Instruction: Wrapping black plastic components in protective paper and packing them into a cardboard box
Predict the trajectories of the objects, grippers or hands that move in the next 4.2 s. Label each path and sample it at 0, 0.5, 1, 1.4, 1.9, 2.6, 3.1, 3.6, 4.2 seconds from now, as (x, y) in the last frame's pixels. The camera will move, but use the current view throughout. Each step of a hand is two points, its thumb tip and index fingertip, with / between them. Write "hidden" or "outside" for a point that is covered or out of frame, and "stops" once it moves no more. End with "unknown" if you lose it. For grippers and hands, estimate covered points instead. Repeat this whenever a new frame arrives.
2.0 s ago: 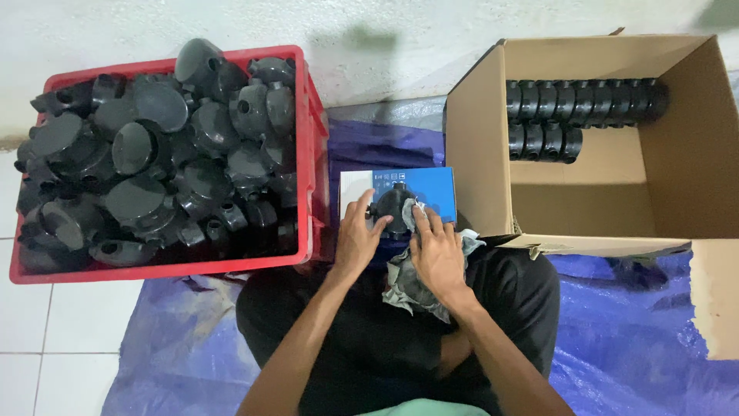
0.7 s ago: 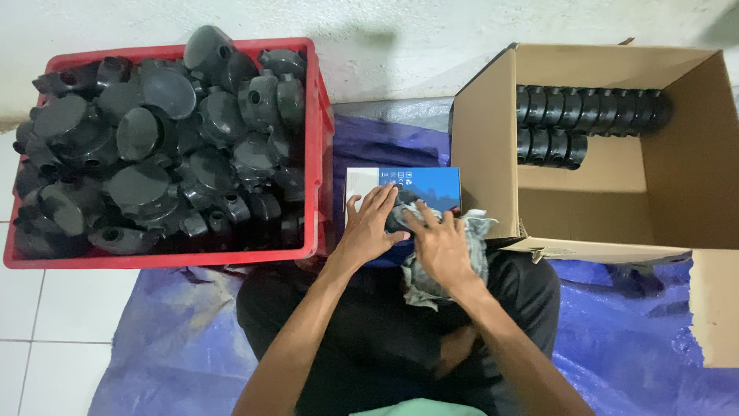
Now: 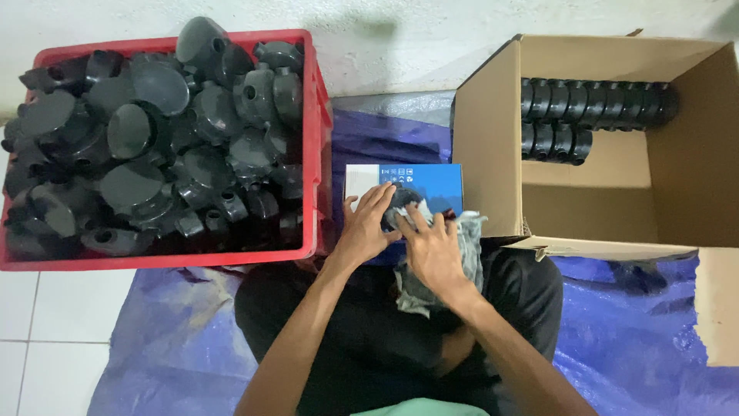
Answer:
crumpled grey wrapping sheet: (439, 260) (439, 249) (439, 242) (446, 243) (446, 250) (443, 241) (440, 260) (449, 263) (454, 271)
right hand: (415, 240)/(398, 221) (413, 231)/(401, 208) (407, 226)/(398, 201) (422, 225)/(412, 201) (423, 228)/(410, 209) (413, 222)/(399, 204) (414, 236)/(399, 224) (426, 239)/(405, 222) (435, 249)/(415, 229)

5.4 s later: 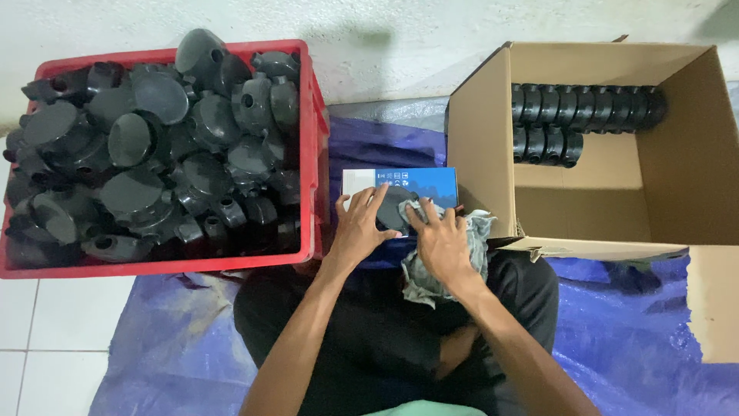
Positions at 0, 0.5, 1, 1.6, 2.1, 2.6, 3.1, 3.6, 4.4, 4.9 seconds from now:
crumpled grey wrapping sheet: (443, 254) (434, 270) (437, 272) (434, 274) (436, 251) (421, 279) (427, 255) (441, 260) (437, 258) (428, 281)
left hand: (396, 236)/(385, 185) (383, 236)/(382, 189) (388, 236)/(382, 189) (393, 237)/(383, 188) (390, 238)/(383, 190) (394, 236)/(381, 190) (375, 228)/(377, 190) (391, 235)/(378, 191) stops
right hand: (427, 236)/(408, 213) (414, 253)/(392, 235) (419, 258)/(401, 240) (426, 239)/(416, 217) (423, 218)/(408, 197) (407, 260)/(393, 232) (398, 246)/(377, 235) (422, 248)/(396, 238) (424, 227)/(412, 202) (416, 261)/(404, 229)

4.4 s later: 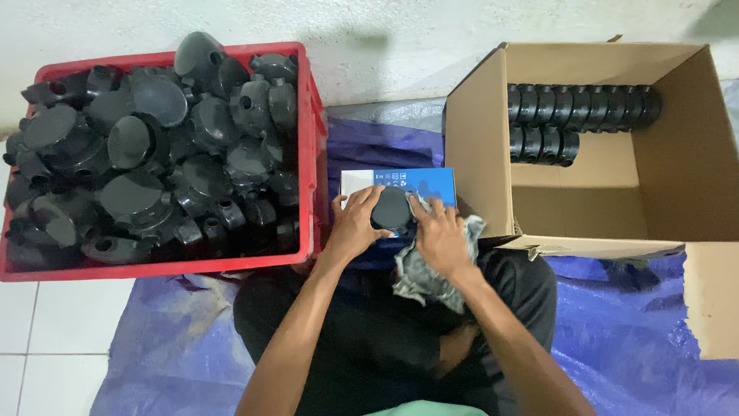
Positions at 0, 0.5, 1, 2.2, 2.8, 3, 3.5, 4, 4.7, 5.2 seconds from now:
crumpled grey wrapping sheet: (435, 258) (426, 280) (426, 285) (427, 287) (427, 269) (426, 275) (410, 278) (414, 271) (427, 280) (429, 269)
left hand: (389, 236)/(383, 188) (390, 235)/(383, 189) (390, 237)/(379, 191) (390, 236)/(392, 189) (392, 234)/(401, 195) (399, 233)/(406, 202) (387, 228)/(404, 205) (406, 233)/(407, 208) (398, 237)/(405, 212) (391, 239)/(406, 214)
right hand: (422, 227)/(411, 202) (415, 260)/(403, 229) (413, 263)/(396, 242) (419, 250)/(415, 232) (419, 243)/(414, 215) (419, 251)/(410, 224) (419, 238)/(422, 220) (423, 220)/(421, 199) (430, 235)/(426, 219) (429, 224)/(424, 209)

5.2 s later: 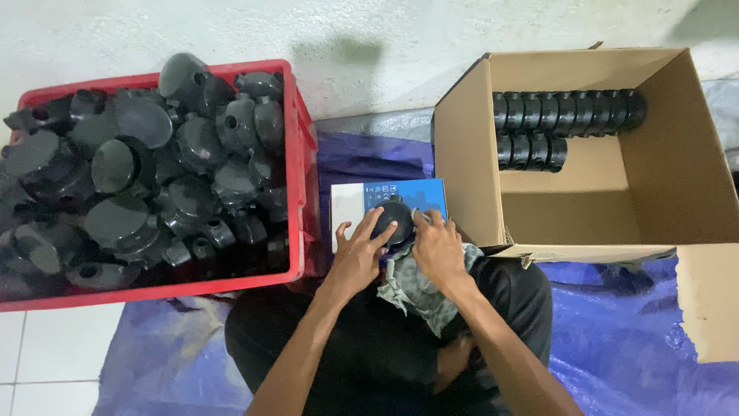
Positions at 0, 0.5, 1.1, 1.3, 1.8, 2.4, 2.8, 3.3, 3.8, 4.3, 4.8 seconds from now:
round black plastic junction box: (393, 222) (390, 222) (392, 222) (390, 222) (393, 222) (399, 222) (435, 249) (536, 236) (629, 184) (623, 150) (606, 140)
crumpled grey wrapping sheet: (424, 280) (431, 265) (435, 274) (426, 256) (434, 286) (413, 307) (413, 318) (413, 318) (413, 318) hidden hidden
left hand: (382, 253)/(396, 227) (383, 250)/(396, 226) (386, 253)/(379, 206) (389, 253)/(377, 210) (389, 253)/(376, 208) (403, 249)/(390, 196) (434, 274)/(430, 215) (534, 269)/(526, 204) (620, 220)/(615, 141) (619, 182)/(617, 125) (611, 167)/(589, 128)
right hand: (420, 236)/(415, 221) (416, 239)/(400, 214) (418, 258)/(400, 232) (397, 246)/(389, 218) (424, 273)/(410, 248) (402, 297)/(409, 261) (439, 258)/(454, 233) (544, 253)/(555, 228) (643, 200)/(647, 173) (621, 160)/(629, 143) (610, 137)/(605, 140)

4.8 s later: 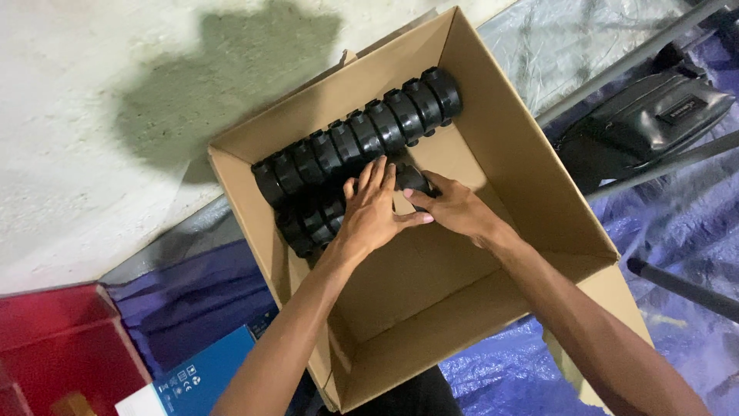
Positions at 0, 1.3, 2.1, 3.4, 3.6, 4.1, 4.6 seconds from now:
round black plastic junction box: (412, 184) (417, 192) (395, 180) (398, 178) (399, 182) (394, 200) (394, 200)
left hand: (430, 220)/(393, 168) (388, 227)/(376, 158) (383, 219)/(366, 176) (383, 220)/(366, 174) (383, 224)/(365, 172) (373, 287)/(350, 237) outside/(251, 406)
right hand: (407, 191)/(414, 179) (412, 228)/(413, 167) (383, 206)/(395, 156) (387, 200)/(398, 162) (386, 203)/(400, 166) (432, 246)/(433, 203) outside/(300, 365)

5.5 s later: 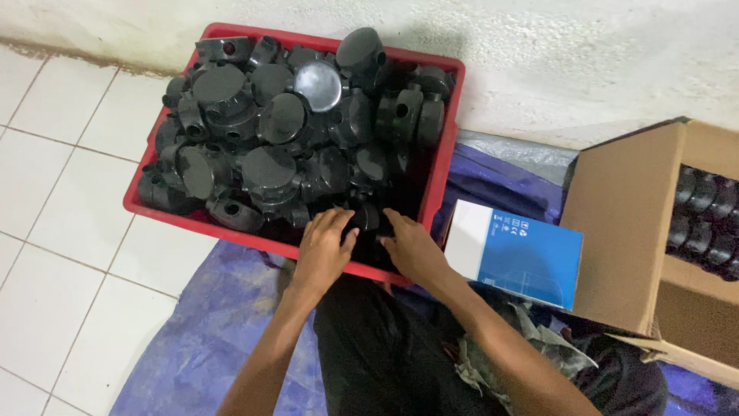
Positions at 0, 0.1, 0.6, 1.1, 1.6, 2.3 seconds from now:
round black plastic junction box: (364, 220) (360, 222) (361, 219) (472, 264) (523, 270) (515, 270)
left hand: (357, 230)/(355, 212) (353, 230)/(351, 209) (366, 249)/(351, 198) (454, 296)/(469, 235) (511, 300)/(513, 241) (512, 303)/(509, 247)
right hand: (384, 238)/(383, 211) (370, 230)/(374, 205) (369, 226)/(383, 207) (491, 274)/(494, 254) (533, 300)/(543, 279) (536, 293)/(531, 280)

